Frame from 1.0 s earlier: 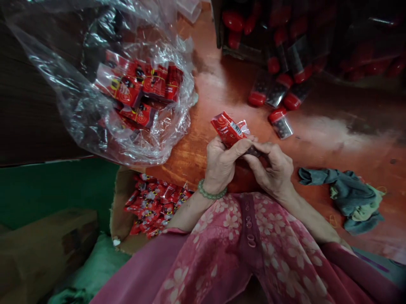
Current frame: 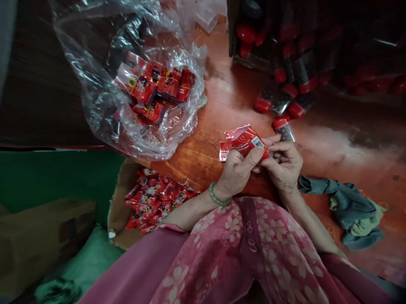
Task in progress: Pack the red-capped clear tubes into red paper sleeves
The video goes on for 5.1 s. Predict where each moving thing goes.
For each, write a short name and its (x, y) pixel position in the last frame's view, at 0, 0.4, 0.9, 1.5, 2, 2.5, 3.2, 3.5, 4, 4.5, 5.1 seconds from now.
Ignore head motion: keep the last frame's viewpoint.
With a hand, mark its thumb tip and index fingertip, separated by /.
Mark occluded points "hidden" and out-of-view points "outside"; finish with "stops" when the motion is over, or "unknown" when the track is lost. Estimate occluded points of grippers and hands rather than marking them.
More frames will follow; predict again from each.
red printed sleeve: (249, 144) (251, 154) (158, 205) hidden hidden hidden hidden hidden hidden hidden hidden
grey-green crumpled cloth: (349, 209) (349, 209) (349, 209) (339, 197) (367, 228) (349, 227) stops
red-capped clear tube: (284, 129) (284, 129) (284, 129) (284, 129) (284, 129) (285, 130) (317, 141) (281, 151) (254, 148) (249, 153) (269, 176)
red printed sleeve: (236, 133) (236, 133) (236, 133) (236, 133) (236, 133) (241, 133) (240, 137) (235, 140) (236, 142) (234, 142) (244, 165)
left hand: (263, 144)/(273, 144) (267, 161)/(279, 158) (187, 199)/(198, 190) (306, 204)/(308, 173) (341, 193)/(316, 179) (248, 160)/(242, 141) (238, 147)/(239, 146) (242, 159)/(236, 155) (237, 156)/(236, 156) (235, 154)/(234, 152) (237, 174)/(235, 173)
right hand: (257, 160)/(267, 152) (258, 173)/(266, 166) (251, 207)/(250, 186) (347, 190)/(339, 185) (356, 193)/(355, 185) (272, 145)/(288, 119) (282, 151)/(296, 148) (258, 156)/(261, 153) (240, 155)/(240, 152) (234, 157)/(235, 154) (253, 189)/(256, 171)

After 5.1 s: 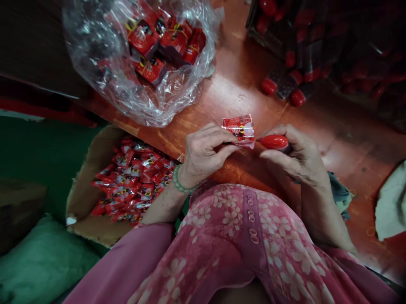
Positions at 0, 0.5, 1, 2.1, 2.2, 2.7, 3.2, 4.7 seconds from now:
red-capped clear tube: (277, 144) (264, 152) (256, 157) (267, 164) (267, 164) (272, 142) (262, 129) (242, 131)
red printed sleeve: (244, 144) (245, 151) (246, 156) (251, 164) (251, 164) (246, 129) (239, 114) (220, 111)
left hand: (241, 144)/(238, 146) (244, 151)/(240, 153) (246, 158)/(239, 159) (257, 170)/(253, 171) (261, 170)/(252, 170) (257, 146)/(253, 142) (258, 131)/(251, 137) (237, 116)/(246, 120)
right hand: (260, 154)/(260, 144) (252, 162)/(247, 145) (250, 163)/(246, 156) (266, 169)/(257, 164) (265, 167)/(258, 161) (269, 144)/(265, 134) (261, 129)/(258, 123) (239, 143)/(245, 125)

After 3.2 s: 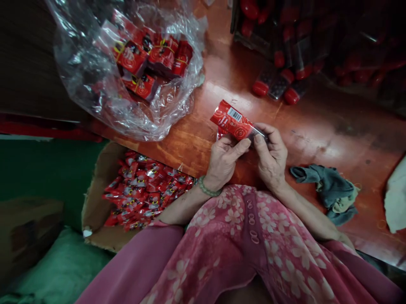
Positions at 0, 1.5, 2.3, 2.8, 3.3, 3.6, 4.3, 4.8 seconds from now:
red-capped clear tube: (255, 134) (236, 139) (244, 136) hidden hidden hidden hidden hidden
red printed sleeve: (232, 121) (211, 119) (228, 131) hidden hidden hidden hidden hidden
red-capped clear tube: (263, 82) (263, 82) (263, 82) (263, 82) (263, 82) (263, 82) (260, 86) (262, 105)
left hand: (251, 139)/(246, 142) (228, 127)/(239, 127) (239, 136)/(254, 133) unknown
right hand: (254, 135)/(252, 127) (235, 150)/(239, 131) (236, 149)/(250, 137) (228, 175)/(236, 157) (239, 143)/(235, 138) (240, 145)/(233, 139) (243, 96)/(258, 76) (266, 108)/(258, 100)

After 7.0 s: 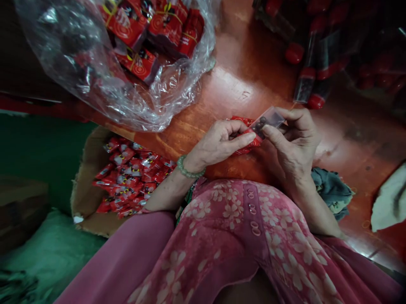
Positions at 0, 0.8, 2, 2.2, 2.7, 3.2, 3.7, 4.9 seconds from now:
red-capped clear tube: (265, 125) hidden (261, 124) (264, 126) (257, 127) (257, 125) (255, 128) hidden
red printed sleeve: (249, 142) (250, 151) (234, 100) (239, 100) (232, 99) (234, 99) (232, 114) hidden
left hand: (260, 137)/(252, 143) (277, 139)/(263, 149) (256, 114)/(245, 115) (258, 117)/(248, 116) (258, 115)/(253, 116) (258, 112)/(259, 120) (254, 112)/(258, 114) (201, 162)/(209, 145)

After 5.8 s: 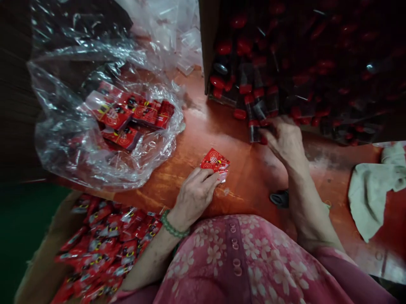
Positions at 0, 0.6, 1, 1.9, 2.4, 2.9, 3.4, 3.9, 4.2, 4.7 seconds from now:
red-capped clear tube: (265, 123) (269, 127) (245, 184) (239, 185) (230, 187) (231, 189) (234, 188) (234, 188) (236, 185) (232, 189)
red printed sleeve: (217, 175) (216, 174) (221, 183) (221, 189) (217, 189) (222, 192) (226, 192) (220, 190) (212, 182) (213, 180)
left hand: (220, 180)/(221, 177) (216, 176)/(215, 178) (228, 192)/(220, 188) (226, 192)/(219, 190) (227, 194)/(225, 190) (232, 194)/(231, 191) (234, 191)/(230, 200) (231, 192)/(231, 183) (209, 193)/(221, 176) (226, 185)/(225, 182)
right hand: (259, 131)/(260, 124) (263, 133)/(263, 111) (248, 188)/(259, 169) (245, 189)/(249, 174) (236, 190)/(237, 174) (234, 190)/(234, 176) (234, 189)/(237, 175) (234, 191)/(239, 178) (234, 187)/(243, 173) (229, 194)/(224, 178)

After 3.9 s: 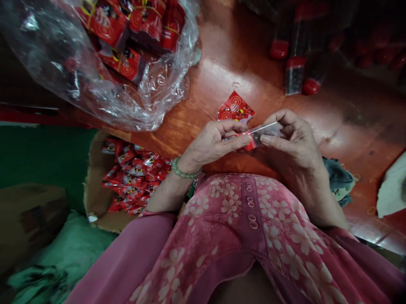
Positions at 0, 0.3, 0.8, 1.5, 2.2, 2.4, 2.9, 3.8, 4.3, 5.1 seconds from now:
red-capped clear tube: (263, 134) (265, 132) (260, 137) (257, 140) (260, 141) (259, 141) (260, 137) (260, 121) (254, 127) (256, 126)
red printed sleeve: (240, 141) (232, 130) (231, 131) (233, 134) (234, 133) (234, 133) (234, 134) (231, 109) (229, 108) (224, 105)
left hand: (257, 140)/(253, 136) (231, 135)/(242, 125) (248, 135)/(244, 135) (252, 137)/(247, 144) (253, 137)/(248, 144) (252, 135)/(248, 144) (252, 131)/(247, 140) (248, 121)/(245, 141) unknown
right hand: (259, 141)/(266, 129) (260, 137)/(270, 125) (250, 146)/(246, 128) (254, 142)/(246, 129) (260, 145)/(248, 130) (259, 143)/(249, 128) (253, 141)/(242, 129) (254, 127)/(253, 113) (251, 133)/(247, 125) (245, 132)/(248, 123)

